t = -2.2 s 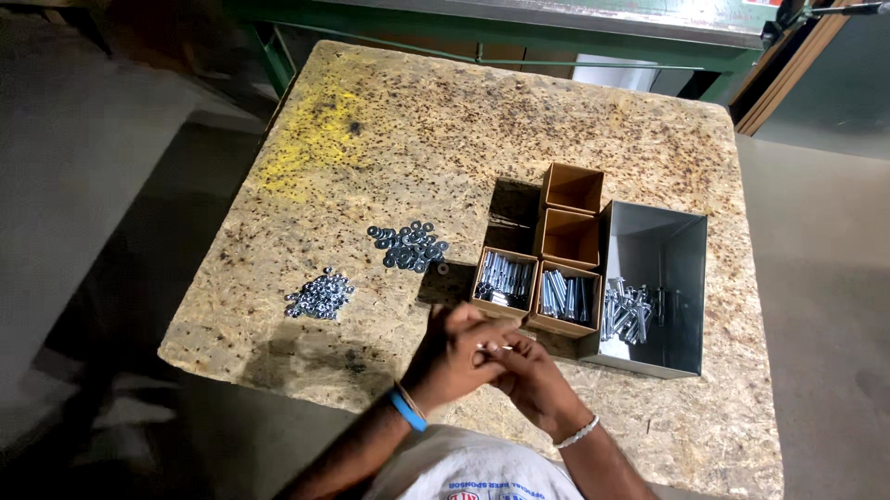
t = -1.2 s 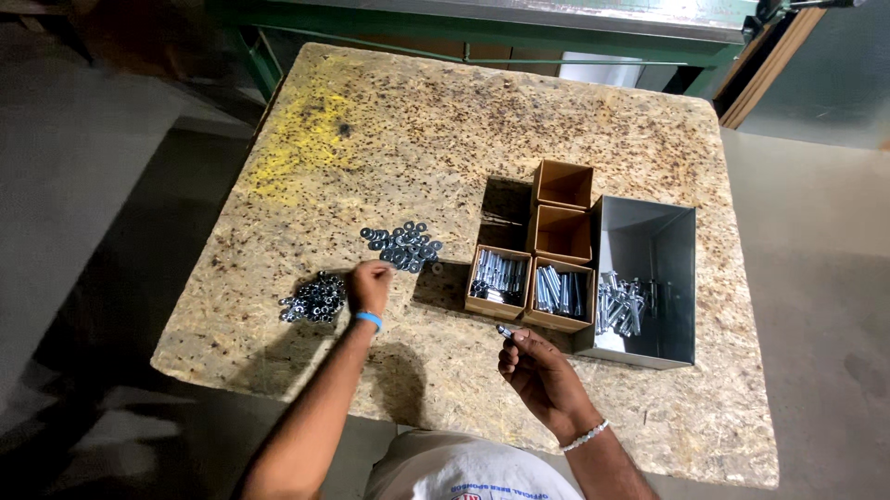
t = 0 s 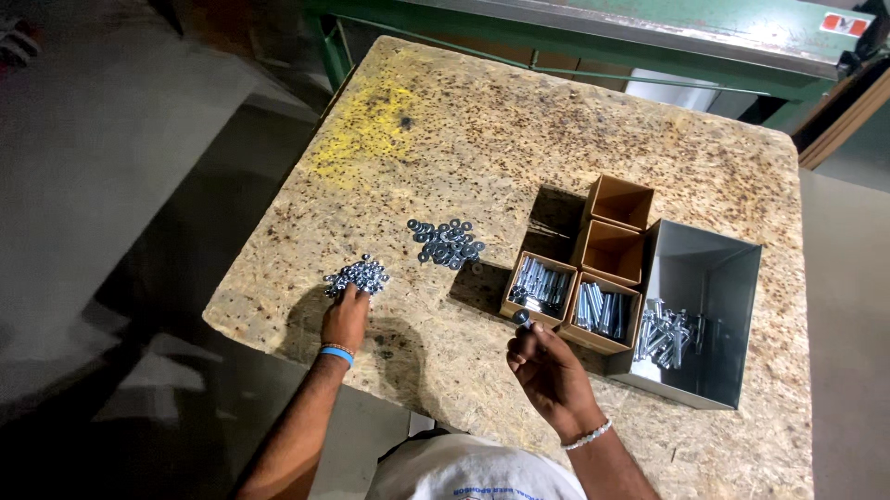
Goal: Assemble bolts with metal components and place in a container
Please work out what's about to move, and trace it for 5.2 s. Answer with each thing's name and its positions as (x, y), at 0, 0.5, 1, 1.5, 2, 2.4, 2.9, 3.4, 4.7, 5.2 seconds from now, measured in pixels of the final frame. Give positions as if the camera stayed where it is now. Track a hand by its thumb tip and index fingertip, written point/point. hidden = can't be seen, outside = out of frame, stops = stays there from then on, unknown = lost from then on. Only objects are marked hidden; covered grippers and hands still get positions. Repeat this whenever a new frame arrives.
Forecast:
steel bolt with sleeve: (527, 324) (534, 326) (533, 326) (524, 330) (538, 345) (548, 351) (557, 361) (563, 353) (589, 346) (667, 330)
steel washer: (521, 317) (529, 321) (527, 320) (515, 326) (513, 336) (524, 344) (532, 344) (540, 344) hidden hidden
left hand: (359, 307)/(363, 305) (372, 300)/(365, 301) (365, 310)/(367, 307) (421, 309)/(422, 297) (513, 344)/(512, 329) (520, 346)/(531, 333) (532, 348)/(533, 345) (515, 352)/(545, 335) (555, 334)/(552, 339) (521, 326)/(518, 331)
right hand: (534, 328)/(538, 338) (540, 331)/(544, 339) (539, 332)/(546, 343) (532, 339)/(531, 340) (530, 346)/(530, 346) (543, 356)/(541, 354) (549, 367)/(553, 362) (559, 360)/(558, 353) (591, 358)/(580, 361) (657, 324)/(668, 317)

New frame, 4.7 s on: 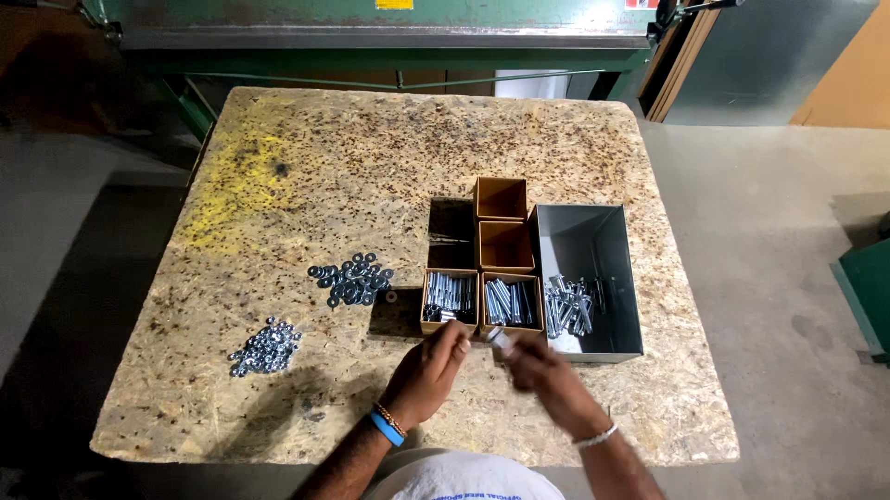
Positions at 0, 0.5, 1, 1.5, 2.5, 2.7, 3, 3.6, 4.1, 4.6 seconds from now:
steel bolt with sleeve: (502, 342) (571, 301) hidden hidden hidden hidden hidden hidden hidden hidden
steel sleeve tube: hidden hidden hidden (567, 289) (492, 316) (476, 326) (454, 333) (461, 347) (467, 346) (441, 347)
steel bolt: hidden hidden hidden hidden (430, 305) (427, 316) (424, 330) (451, 345) (458, 342) (436, 344)
steel washer: hidden hidden hidden hidden hidden hidden hidden (333, 300) (368, 315) (424, 338)
left hand: (466, 342)/(465, 347) (436, 344)/(437, 348) (450, 334)/(442, 342) (463, 316)/(444, 320) (408, 300)/(407, 289) (398, 314)/(401, 303) (415, 338)/(412, 322) (339, 305)/(334, 297) (385, 306)/(386, 303) (422, 355)/(425, 333)
right hand: (506, 353)/(499, 358) (561, 299)/(569, 289) (525, 312)/(528, 313) (580, 304)/(575, 323) (511, 325)/(495, 319) (479, 333)/(473, 328) (468, 339)/(463, 337) (464, 352)/(457, 345) (472, 347)/(466, 346) (446, 345)/(445, 349)

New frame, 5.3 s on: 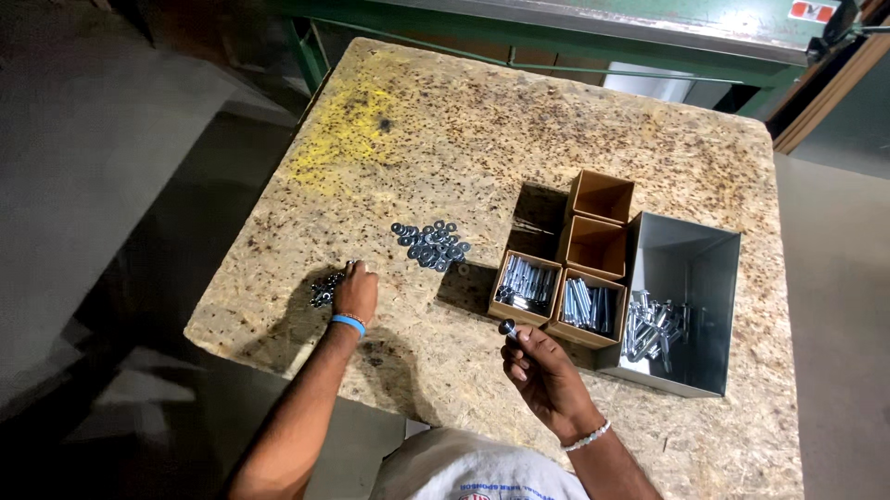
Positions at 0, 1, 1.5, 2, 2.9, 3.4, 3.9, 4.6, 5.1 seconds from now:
steel sleeve tube: (516, 333) (536, 341) (538, 343) (535, 340) (534, 355) (654, 325) hidden hidden hidden
steel bolt: (510, 331) (525, 335) (525, 339) (525, 336) (528, 352) (654, 325) hidden hidden hidden
left hand: (366, 282)/(370, 289) (513, 337)/(517, 321) (513, 344)/(517, 328) (514, 335)/(517, 312) (518, 347)/(507, 357) (510, 341)/(497, 353) (498, 334)/(486, 354) (520, 301)/(507, 304) (531, 299)/(539, 282)
right hand: (520, 338)/(516, 336) (536, 341)/(530, 339) (535, 344)/(531, 344) (537, 343)/(531, 339) (534, 359)/(529, 363) (653, 319)/(644, 326) (590, 324)/(602, 306) (565, 291)/(580, 297) (571, 294)/(577, 299)

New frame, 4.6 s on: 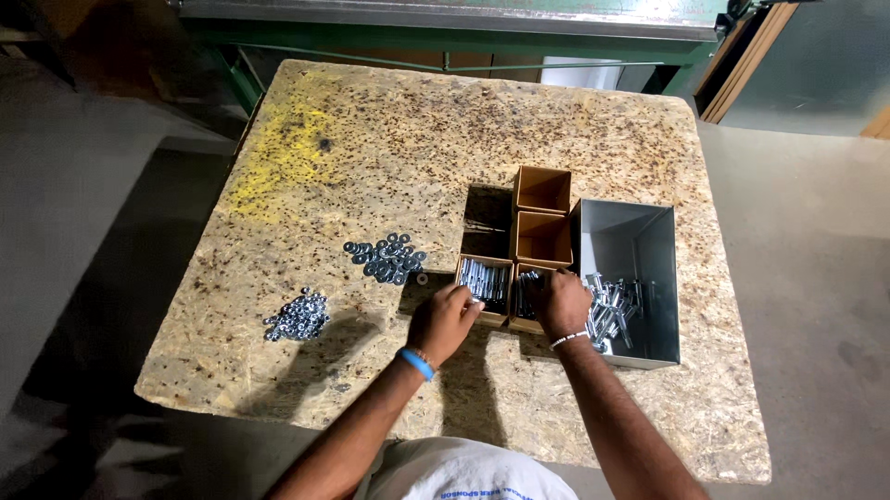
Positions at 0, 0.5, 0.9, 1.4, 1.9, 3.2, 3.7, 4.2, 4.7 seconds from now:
steel bolt: hidden hidden hidden (477, 257) (457, 309) (482, 357) (484, 355) (456, 344) (440, 345)
steel sleeve tube: hidden hidden hidden hidden (533, 308) (492, 362) (493, 362) (463, 349) (446, 351)
left hand: (478, 305)/(467, 310) (493, 299)/(499, 281) (503, 289)/(501, 285) (476, 257)/(479, 264) (478, 317)/(472, 302) (391, 277)/(388, 265) (400, 277)/(399, 289) (437, 349)/(447, 332) (350, 339)/(353, 334)
right hand: (524, 287)/(539, 291) (530, 289)/(536, 293) (531, 287)/(540, 289) (526, 278)/(531, 280) (539, 307)/(539, 310) (493, 360)/(493, 365) (495, 358)/(498, 363) (466, 345)/(466, 348) (448, 345)/(450, 350)

